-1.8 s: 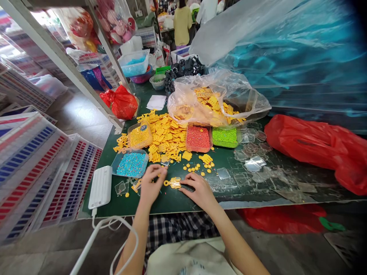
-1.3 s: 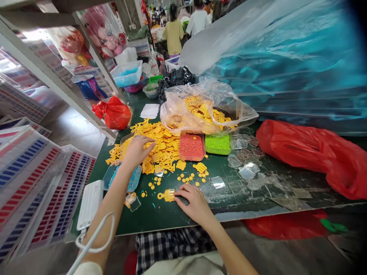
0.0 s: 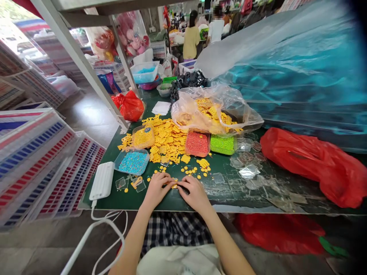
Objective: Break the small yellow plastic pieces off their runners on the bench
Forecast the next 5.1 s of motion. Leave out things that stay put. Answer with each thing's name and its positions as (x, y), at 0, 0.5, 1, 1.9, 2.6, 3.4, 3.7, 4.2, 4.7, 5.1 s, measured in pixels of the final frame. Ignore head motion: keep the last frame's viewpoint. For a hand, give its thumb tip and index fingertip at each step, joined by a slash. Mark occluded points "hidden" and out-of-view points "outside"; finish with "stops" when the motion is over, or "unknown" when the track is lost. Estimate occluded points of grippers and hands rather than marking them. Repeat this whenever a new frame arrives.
left hand: (175, 181)/(174, 182) (174, 185)/(174, 182) (219, 143)/(216, 144) (225, 144)/(222, 142) (165, 184)/(166, 184) (175, 188)/(177, 186) (174, 187)/(176, 185) (206, 161)/(205, 162) (240, 170)/(244, 166) (244, 169)/(246, 164)
right hand: (178, 186)/(176, 185) (179, 186)/(175, 185) (181, 182)/(177, 183) (185, 188)/(182, 178) (179, 193)/(176, 196) (179, 190)/(176, 195) (179, 190)/(176, 194) (190, 184)/(187, 188) (199, 184)/(196, 182) (208, 187)/(206, 186)

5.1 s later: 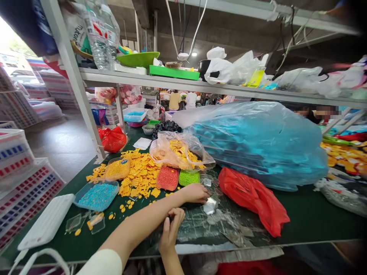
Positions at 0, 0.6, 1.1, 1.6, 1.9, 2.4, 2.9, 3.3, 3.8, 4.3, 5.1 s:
yellow plastic toy base with ring handle: hidden (135, 224) (135, 224) (135, 224) (135, 224) (138, 221) (138, 220) (138, 221) (143, 211) (142, 211) (177, 152)
clear square plastic cover: hidden hidden (166, 188) (144, 217) (145, 219) (140, 217) (137, 220) (138, 220) (143, 210) (141, 210) (177, 152)
left hand: (206, 204)/(208, 199) (207, 198)/(207, 200) (168, 189)/(171, 183) (142, 220)/(145, 210) (144, 225)/(147, 211) (139, 226)/(143, 213) (137, 228)/(141, 215) (135, 229)/(140, 216) (140, 218)/(141, 209) (140, 219)/(140, 208) (138, 200)/(138, 194)
right hand: (170, 219)/(168, 218) (180, 231)/(178, 227) (160, 223)/(159, 221) (145, 219)/(145, 225) (147, 217)/(148, 224) (139, 211)/(138, 218) (137, 226)/(140, 215) (139, 227)/(142, 216) (144, 215)/(146, 207) (144, 215)/(145, 209) (173, 152)/(176, 149)

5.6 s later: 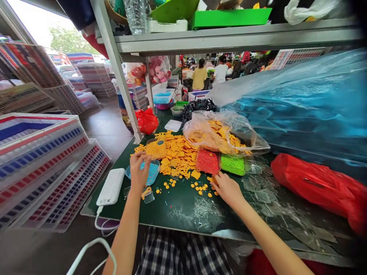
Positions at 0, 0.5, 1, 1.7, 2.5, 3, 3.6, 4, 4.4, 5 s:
yellow plastic toy base with ring handle: (213, 181) (218, 181) (221, 179) (190, 193) (190, 195) (187, 195) stops
left hand: (151, 158)/(152, 158) (169, 168)/(168, 169) (176, 167)/(177, 167) (183, 167)/(180, 167) (183, 201)/(190, 198) (143, 169)/(145, 169) (153, 169)/(151, 168) (173, 171)/(171, 172) (191, 189)/(190, 189) (168, 167)/(171, 166)
right hand: (213, 181)/(213, 181) (217, 180)/(216, 178) (218, 180)/(217, 176) (190, 198)/(187, 200) (192, 201)/(190, 198) (190, 199)/(189, 191) stops

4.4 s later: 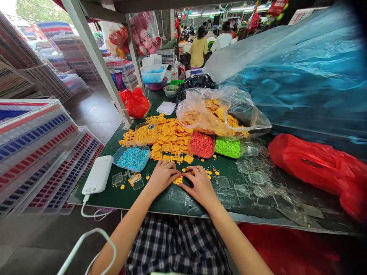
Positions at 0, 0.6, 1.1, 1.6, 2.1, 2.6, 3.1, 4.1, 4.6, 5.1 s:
left hand: (182, 174)/(181, 174) (156, 153)/(159, 152) (145, 135)/(145, 135) (147, 135)/(145, 136) (180, 173)/(179, 174) (181, 177)/(183, 175) (178, 172)/(180, 173) (181, 179)/(180, 179) (180, 176)/(178, 176) (179, 175)/(178, 175)

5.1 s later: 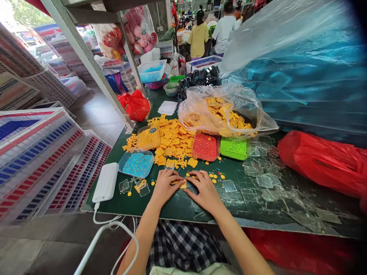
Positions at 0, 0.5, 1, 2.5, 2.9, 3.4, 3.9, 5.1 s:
left hand: (184, 181)/(183, 180) (182, 176)/(182, 176) (182, 176)/(182, 177) (182, 176)/(179, 183) (180, 177)/(180, 181) (175, 185)/(176, 187) (180, 183)/(180, 185) (184, 180)/(186, 177)
right hand: (185, 188)/(184, 179) (185, 187)/(184, 179) (185, 187)/(183, 178) (184, 187)/(184, 179) (184, 187)/(184, 179) (184, 187)/(184, 179) (185, 186)/(184, 177) (190, 183)/(189, 183)

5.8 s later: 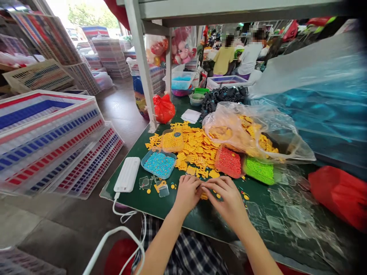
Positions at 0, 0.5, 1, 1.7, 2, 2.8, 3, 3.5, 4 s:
left hand: (202, 185)/(205, 185) (194, 186)/(197, 180) (235, 164)/(233, 163) (239, 161)/(237, 160) (238, 161)/(238, 160) (208, 191)/(206, 193) (207, 192)/(207, 193) (203, 189)/(205, 188) (204, 187)/(203, 186)
right hand: (203, 189)/(199, 186) (163, 166)/(165, 164) (278, 230)/(270, 226) (280, 233)/(274, 235) (282, 234)/(276, 237) (286, 236)/(280, 239) (292, 234)/(285, 235) (306, 191)/(297, 193) (275, 165)/(273, 165)

